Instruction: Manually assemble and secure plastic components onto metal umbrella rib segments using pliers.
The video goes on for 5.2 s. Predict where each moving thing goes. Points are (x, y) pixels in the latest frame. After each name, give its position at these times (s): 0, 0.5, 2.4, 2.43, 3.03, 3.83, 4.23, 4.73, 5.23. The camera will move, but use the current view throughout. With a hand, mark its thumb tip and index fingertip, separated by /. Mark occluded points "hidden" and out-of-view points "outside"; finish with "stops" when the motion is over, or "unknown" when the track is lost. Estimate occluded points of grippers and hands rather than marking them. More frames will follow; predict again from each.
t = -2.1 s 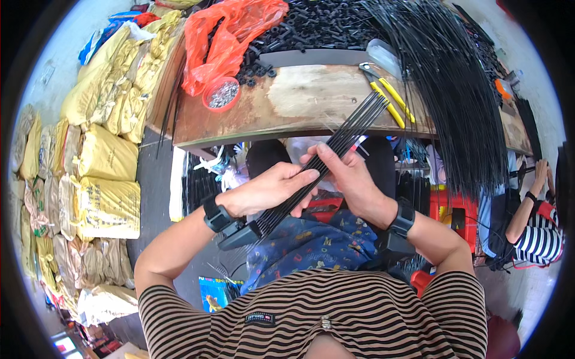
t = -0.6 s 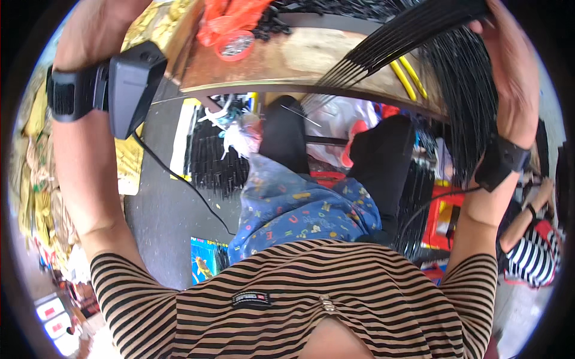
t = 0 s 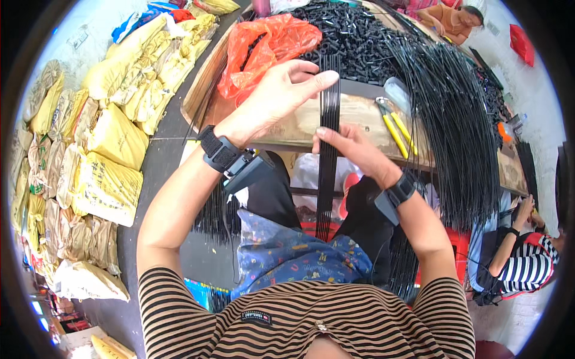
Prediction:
bundle of black umbrella ribs: (329, 148) (351, 139) (346, 215) (347, 215) (351, 212) (355, 208) (357, 200) (357, 200) (355, 206)
long black plastic umbrella runner: hidden hidden hidden hidden hidden hidden hidden (376, 48) (365, 62)
left hand: (331, 76)/(321, 71) (372, 89)/(371, 87) (340, 234)/(339, 242) (341, 235)/(340, 242) (332, 177)/(336, 174) (374, 59)/(375, 59) (370, 54)/(379, 53) (365, 50)/(366, 45) (380, 80)/(376, 76)
right hand: (321, 129)/(316, 144) (354, 120)/(330, 133) (356, 146)/(341, 141) (357, 145)/(342, 140) (355, 148)/(344, 145) (353, 159)/(343, 158) stops

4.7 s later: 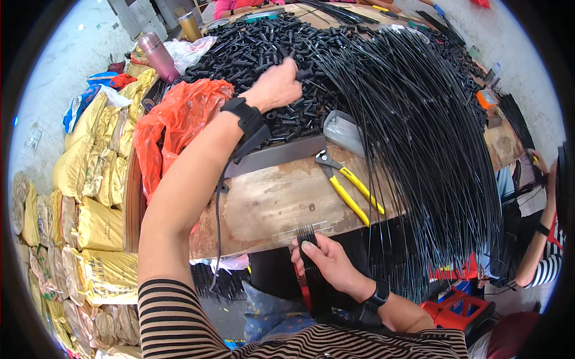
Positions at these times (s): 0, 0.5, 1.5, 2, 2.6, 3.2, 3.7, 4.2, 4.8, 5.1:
bundle of black umbrella ribs: (318, 292) (319, 293) (315, 307) (304, 308) stops
long black plastic umbrella runner: (304, 74) (291, 107) (260, 199) (238, 209) (248, 222) (245, 221) (241, 223) (244, 223) (240, 228) (236, 250)
short black plastic umbrella top notch: hidden hidden (273, 217) (261, 221) (265, 234) (270, 234) (270, 235) (272, 237) (273, 240) (273, 243)
left hand: (290, 84)/(291, 76) (319, 118)/(314, 113) (277, 206)/(276, 198) (259, 218)/(258, 204) (270, 230)/(261, 217) (267, 231)/(268, 217) (264, 233)/(271, 216) (267, 234)/(272, 218) (261, 236)/(269, 222) (253, 255)/(267, 230)
right hand: (305, 244)/(293, 245) (308, 245)/(297, 245) (304, 252)/(295, 251) (287, 252)/(281, 254) (288, 255)/(279, 251) (289, 256)/(281, 249) (287, 256)/(281, 251) stops

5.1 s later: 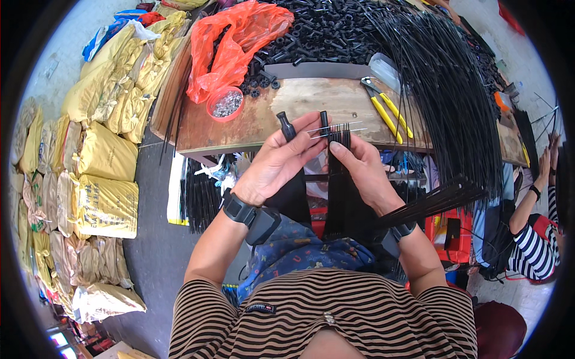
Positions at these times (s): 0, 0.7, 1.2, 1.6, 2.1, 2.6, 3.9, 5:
bundle of black umbrella ribs: (338, 212) (338, 213) (338, 213) (334, 214) (329, 209) (309, 182) (325, 218) (326, 222)
long black plastic umbrella runner: (287, 127) (291, 129) (298, 138) (299, 130) (287, 128) (272, 120) (296, 115) (297, 113)
short black plastic umbrella top notch: (325, 125) (321, 127) (324, 126) (319, 123) (312, 120) (305, 114) hidden hidden
left hand: (306, 130)/(319, 116) (308, 133)/(318, 119) (319, 149)/(320, 128) (318, 137)/(319, 126) (308, 135)/(310, 119) (295, 129)/(301, 116) (306, 116)/(313, 112) (304, 115)/(313, 109)
right hand: (334, 144)/(327, 145) (333, 147)/(325, 149) (332, 146)/(324, 145) (327, 145)/(319, 140) (321, 140)/(317, 142) (311, 132)/(296, 135) (316, 152)/(301, 154) (318, 150)/(303, 150)

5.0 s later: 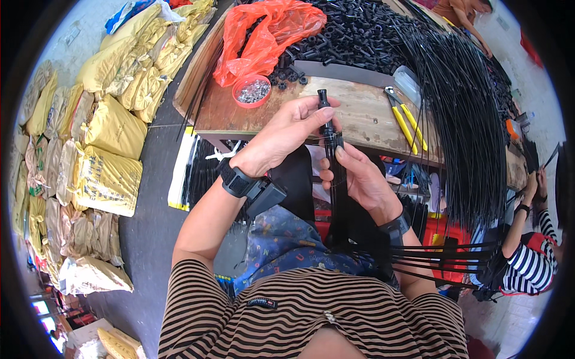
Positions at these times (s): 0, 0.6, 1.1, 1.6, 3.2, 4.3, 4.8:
bundle of black umbrella ribs: (339, 220) (341, 220) (341, 219) (341, 219) (342, 218) (340, 206) (331, 167)
long black plastic umbrella runner: (325, 109) (327, 118) (322, 117) (322, 116) (328, 119) (334, 101) (342, 91)
left hand: (333, 111)/(339, 108) (336, 121)/(340, 115) (330, 119)/(337, 114) (331, 118)/(336, 110) (332, 148)/(336, 134) (333, 142)/(324, 117) (356, 151)/(339, 115)
right hand: (340, 148)/(324, 147) (341, 152)/(322, 149) (339, 153)/(320, 150) (340, 154)/(320, 151) (344, 151)/(330, 155) (348, 133)/(332, 129) (342, 126)/(335, 114)

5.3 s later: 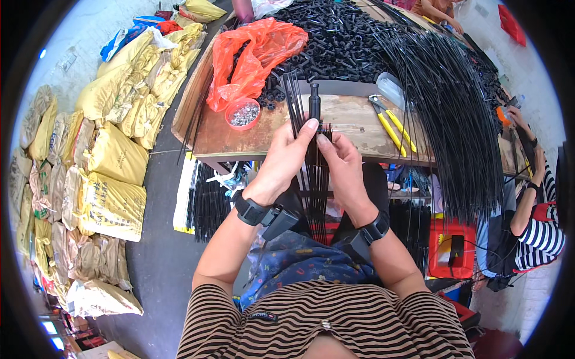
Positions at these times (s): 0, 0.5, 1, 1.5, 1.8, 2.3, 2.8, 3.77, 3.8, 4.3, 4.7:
bundle of black umbrella ribs: (314, 175) (311, 167) (307, 164) (308, 166) (304, 166) (303, 165) (298, 163) (296, 170) (296, 170) stops
long black plastic umbrella runner: (314, 104) (304, 90) (302, 86) (301, 88) (302, 89) (302, 88) (296, 88) (292, 99) (293, 99) (295, 100) (298, 103)
left hand: (314, 122)/(322, 123) (308, 105)/(316, 107) (298, 98)/(314, 103) (301, 103)/(306, 104) (296, 105)/(302, 108) (298, 102)/(306, 107) (293, 100)/(300, 107) (285, 108)/(301, 113) (285, 108)/(301, 113) (291, 115)/(306, 119) (295, 116)/(308, 120)
right hand: (321, 138)/(315, 134) (311, 126)/(306, 125) (308, 124)/(303, 126) (306, 126)/(305, 128) (305, 128)/(304, 127) (304, 124)/(307, 120) (300, 128)/(301, 128) (300, 138)/(297, 135) (300, 138)/(298, 136) (303, 141)/(302, 137) (320, 127)/(311, 130)

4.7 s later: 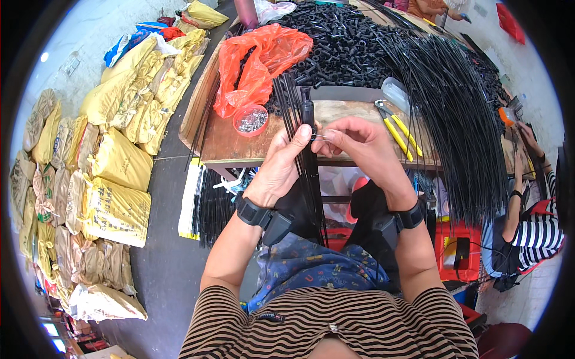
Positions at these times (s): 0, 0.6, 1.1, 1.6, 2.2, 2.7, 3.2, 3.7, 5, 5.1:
long black plastic umbrella runner: (307, 109) (312, 108) (308, 105) (307, 104) (314, 107) (317, 104) (313, 101) (318, 99) (307, 98) (307, 98)
yellow-handled pliers: (397, 128) (397, 128) (397, 128) (397, 128) (397, 128) (397, 128) (390, 121) (389, 121) (349, 150) (349, 150)
left hand: (305, 123)/(317, 127) (314, 120)/(325, 125) (314, 121)/(318, 127) (313, 120)/(319, 127) (317, 124)/(328, 130) (321, 120)/(331, 128) (319, 117)/(329, 122) (321, 114)/(330, 121) (315, 111)/(319, 118) (315, 112)/(320, 119)
right hand: (329, 134)/(321, 136) (326, 138)/(327, 140) (334, 142)/(335, 139) (335, 147)/(334, 139) (336, 138)/(333, 139) (340, 137)/(338, 136) (381, 123)/(388, 117) (384, 125)/(384, 116) (356, 163)/(351, 133) (359, 163)/(352, 134)

